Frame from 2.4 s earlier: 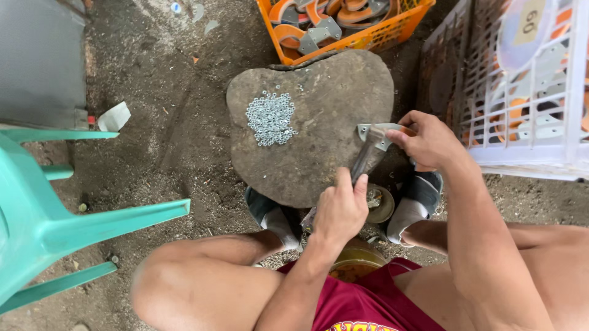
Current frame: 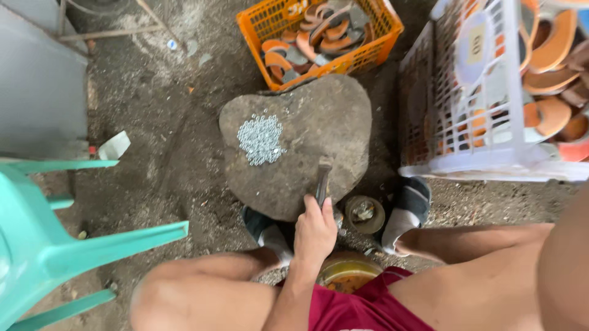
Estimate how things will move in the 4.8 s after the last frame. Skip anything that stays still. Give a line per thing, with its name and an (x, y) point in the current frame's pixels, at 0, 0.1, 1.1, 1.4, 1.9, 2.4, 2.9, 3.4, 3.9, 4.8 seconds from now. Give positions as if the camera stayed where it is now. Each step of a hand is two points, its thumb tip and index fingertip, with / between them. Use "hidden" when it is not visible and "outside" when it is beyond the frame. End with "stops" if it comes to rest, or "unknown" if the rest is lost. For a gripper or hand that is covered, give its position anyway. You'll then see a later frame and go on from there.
metal hammer: (322, 184) (320, 183) (319, 180) (333, 175) (339, 174) (346, 162) (347, 161) (340, 173) (340, 170) (350, 163)
metal plate with curved orange handle: hidden (435, 79) (379, 163) (371, 155) (367, 154) (358, 154) (358, 154) (358, 154) (358, 154) (370, 152)
left hand: (328, 200)/(318, 202) (326, 199)/(319, 203) (327, 197)/(323, 203) (337, 193)/(328, 193) (342, 192)/(329, 193) (347, 198)/(335, 186) (357, 206)/(347, 204) (343, 189)/(329, 190) (344, 189)/(329, 190) (352, 187)/(339, 185)

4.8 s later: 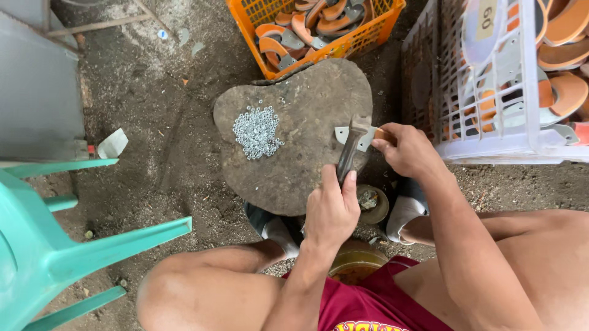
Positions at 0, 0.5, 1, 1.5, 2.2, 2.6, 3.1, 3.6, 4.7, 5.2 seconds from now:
metal hammer: (350, 149) (348, 145) (336, 142) (343, 157) (349, 140) (340, 157) (339, 157) (338, 157) (363, 154) (349, 153)
metal plate with curved orange handle: (372, 136) (372, 132) (371, 132) (362, 136) (362, 136) (362, 136) (362, 136) (362, 136) (358, 127) (372, 129)
left hand: (353, 174)/(340, 172) (354, 168)/(341, 167) (344, 163)/(331, 163) (346, 178)/(330, 178) (348, 184)/(338, 179) (344, 176)/(327, 173) (344, 175)/(327, 175) (342, 175)/(327, 176) (362, 189)/(352, 181) (352, 177)/(338, 178)
right hand: (376, 142)/(380, 133) (376, 139)/(380, 130) (378, 140)/(381, 131) (347, 126)/(349, 115) (286, 145)/(285, 140) (370, 145)/(366, 138) (369, 146)/(365, 140) (372, 144)/(370, 132) (384, 141)/(379, 119) (385, 144)/(380, 120)

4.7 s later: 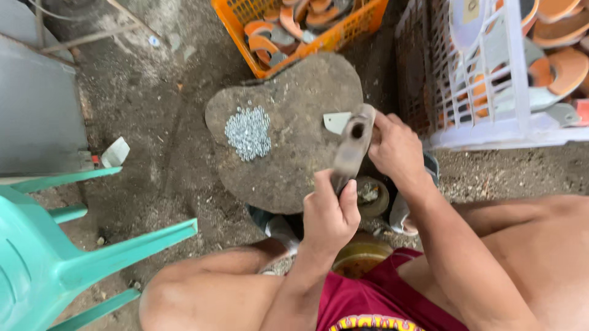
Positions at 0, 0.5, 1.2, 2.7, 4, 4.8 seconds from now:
metal hammer: (350, 152) (339, 150) (342, 167) (343, 157) (323, 159) (321, 152)
metal plate with curved orange handle: (346, 123) (361, 124) (400, 139) (400, 139) (364, 134) (361, 134)
left hand: (352, 188)/(341, 180) (343, 174)/(330, 177) (349, 179)/(335, 182) (343, 178)/(331, 183) (330, 189)/(320, 184) (329, 171)/(317, 171)
right hand: (375, 135)/(368, 113) (376, 138)/(370, 114) (306, 126)/(297, 116) (344, 127)/(343, 121) (356, 131)/(371, 127) (356, 132)/(370, 127)

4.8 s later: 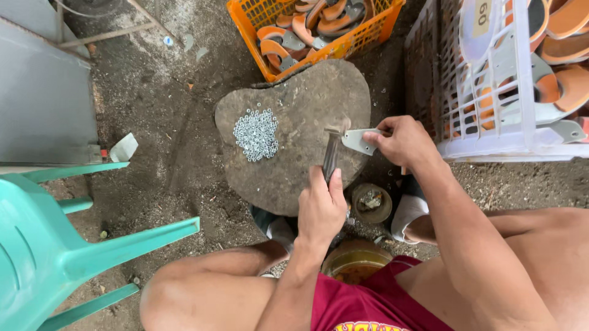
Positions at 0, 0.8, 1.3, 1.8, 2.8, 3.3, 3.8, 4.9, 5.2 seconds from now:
metal hammer: (331, 154) (310, 174) (321, 177) (319, 174) (335, 164) (337, 150) (335, 163) (332, 166) (336, 180)
metal plate with curved orange handle: (370, 139) (328, 16) (319, 1) hidden hidden hidden hidden hidden hidden
metal plate with curved orange handle: hidden hidden hidden hidden (354, 145) (354, 145) (354, 145) (369, 141) (372, 136)
left hand: (339, 173)/(327, 172) (321, 195)/(319, 194) (327, 195)/(315, 193) (325, 191)/(318, 192) (340, 184)/(329, 185) (347, 193)/(327, 184) (338, 183)/(326, 185) (338, 181)/(326, 182) (345, 200)/(336, 188)
right hand: (366, 137)/(380, 133) (369, 12)/outside outside unknown

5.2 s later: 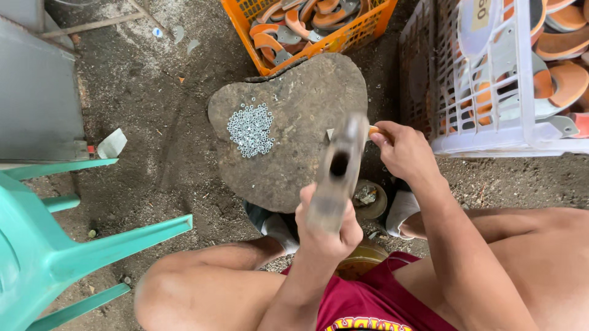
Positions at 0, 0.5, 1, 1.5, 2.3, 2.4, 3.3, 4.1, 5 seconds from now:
metal hammer: (337, 177) (345, 154) (337, 159) (345, 144) (339, 158) (338, 157) (337, 155) (347, 180) (342, 169)
metal plate with curved orange handle: (371, 131) (370, 132) (367, 135) (355, 137) (355, 137) (355, 137) (364, 131) (371, 125) (297, 179)
left hand: (346, 197)/(337, 185) (348, 182)/(336, 174) (341, 178)/(325, 175) (348, 192)/(344, 189) (342, 176)/(326, 175) (342, 177)/(325, 175) (342, 177)/(330, 176) (354, 197)/(345, 190) (347, 182)/(330, 179)
right hand: (376, 136)/(379, 125) (375, 136)/(378, 127) (377, 135)/(379, 124) (276, 145)/(271, 140) (369, 144)/(363, 137) (369, 144)/(363, 137) (376, 134)/(378, 118) (379, 134)/(377, 117) (312, 120)/(310, 113)

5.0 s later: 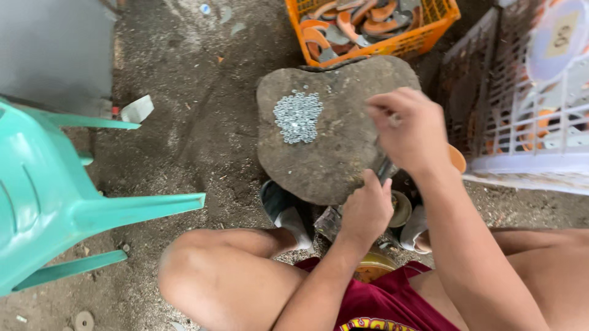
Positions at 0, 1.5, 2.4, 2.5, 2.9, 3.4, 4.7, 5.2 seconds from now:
metal hammer: (384, 169) (392, 161) (391, 162) (391, 163) (388, 164) (403, 148) (349, 154) (351, 155)
metal plate with curved orange handle: (455, 158) (455, 158) (455, 158) (455, 158) (425, 133) (447, 133) (419, 147) outside
left hand: (388, 182)/(368, 178) (388, 184)/(373, 187) (385, 185)/(373, 190) (386, 185)/(372, 190) (387, 186)/(370, 188) (398, 185)/(391, 176) (355, 171)/(346, 175) (359, 175)/(347, 177)
right hand: (375, 113)/(374, 105) (396, 127)/(391, 121) (392, 134)/(389, 128) (391, 135)/(389, 129) (409, 131)/(418, 127) (414, 140)/(425, 142) (427, 132)/(433, 124) outside

